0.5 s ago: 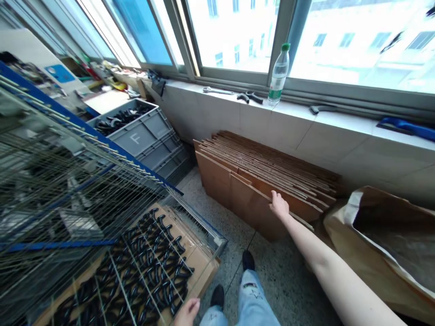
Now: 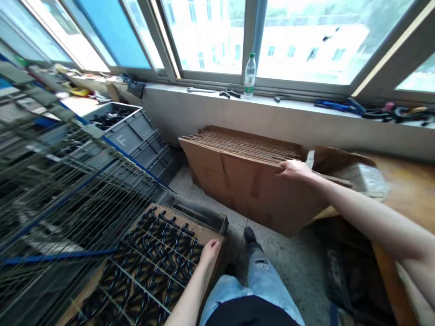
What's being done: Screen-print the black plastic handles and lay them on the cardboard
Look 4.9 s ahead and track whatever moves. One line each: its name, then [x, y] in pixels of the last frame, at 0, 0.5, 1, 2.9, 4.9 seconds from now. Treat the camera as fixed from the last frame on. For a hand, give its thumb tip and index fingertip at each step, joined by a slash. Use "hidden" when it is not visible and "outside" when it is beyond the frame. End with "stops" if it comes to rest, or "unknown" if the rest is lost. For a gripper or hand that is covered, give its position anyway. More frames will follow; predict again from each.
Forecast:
flattened cardboard sheet: [250, 190] [369, 210] outside hidden hidden

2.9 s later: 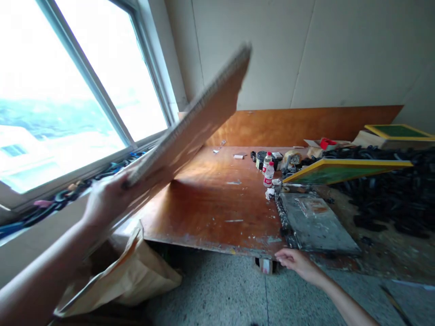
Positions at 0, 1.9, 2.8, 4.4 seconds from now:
flattened cardboard sheet: [184, 140] hidden hidden [213, 187]
bunch of black plastic handles: hidden outside [397, 220] [310, 170]
left hand: [148, 192]/[147, 183] [349, 218]/[355, 211] [400, 201]/[387, 195] [306, 161]/[300, 162]
right hand: [278, 259]/[275, 259] outside outside [308, 158]/[308, 161]

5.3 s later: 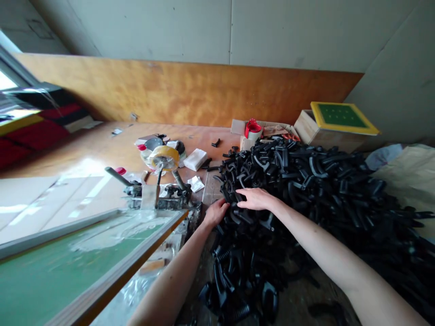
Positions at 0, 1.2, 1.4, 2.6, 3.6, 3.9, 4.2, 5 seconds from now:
black plastic handle: hidden hidden hidden hidden [148, 280] [140, 260] [157, 252] [142, 255]
bunch of black plastic handles: [235, 206] [227, 168] [227, 170] [247, 221] [184, 292] stops
left hand: [227, 203]/[230, 206] [221, 166]/[214, 164] [222, 169]/[217, 167] [239, 236]/[243, 215] outside outside outside outside
right hand: [239, 204]/[236, 190] [227, 158]/[228, 153] [228, 160]/[226, 158] [258, 210]/[252, 200] [135, 289]/[153, 276] [128, 265]/[148, 253] [151, 261]/[171, 249] [132, 267]/[137, 244]

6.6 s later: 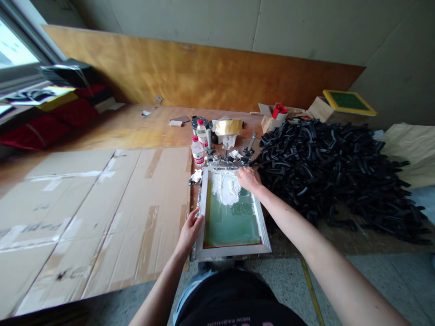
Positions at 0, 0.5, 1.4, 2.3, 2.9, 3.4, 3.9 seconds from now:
yellow-edged printing screen frame: [231, 211] [231, 210] hidden [245, 166] [245, 166] [245, 166] [236, 210]
small wooden squeegee: [241, 176] [237, 196] [235, 151] stops
black plastic handle: hidden hidden [233, 193] [208, 213] [198, 215] [187, 218] [172, 221]
black plastic handle: hidden hidden hidden hidden [269, 191] [231, 196] hidden
right hand: [238, 177]/[238, 175] [237, 198]/[236, 200] [253, 176]/[252, 173] [238, 213]/[234, 212] [256, 197]/[255, 185] [226, 205]/[222, 192] [252, 169]/[252, 159]

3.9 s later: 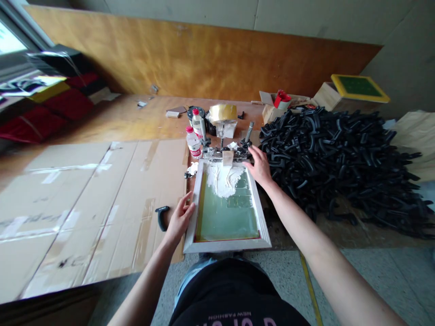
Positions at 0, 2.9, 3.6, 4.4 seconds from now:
yellow-edged printing screen frame: [227, 205] [227, 153] [228, 202] [226, 203]
small wooden squeegee: [228, 158] [228, 158] [228, 158] [226, 183]
left hand: [196, 203]/[193, 196] [179, 169]/[181, 171] [182, 197]/[190, 194] [197, 209]/[194, 202]
right hand: [248, 161]/[249, 150] [221, 193]/[224, 189] [257, 169]/[254, 166] [231, 186]/[228, 188]

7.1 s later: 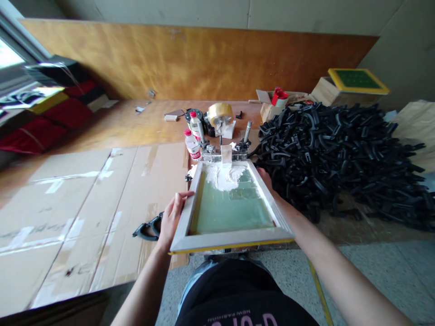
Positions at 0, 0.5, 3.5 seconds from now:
yellow-edged printing screen frame: [230, 205] [227, 204] [229, 189]
small wooden squeegee: [227, 154] [224, 171] [227, 150]
left hand: [182, 194]/[193, 193] [199, 209]/[197, 201] [172, 183]/[189, 182]

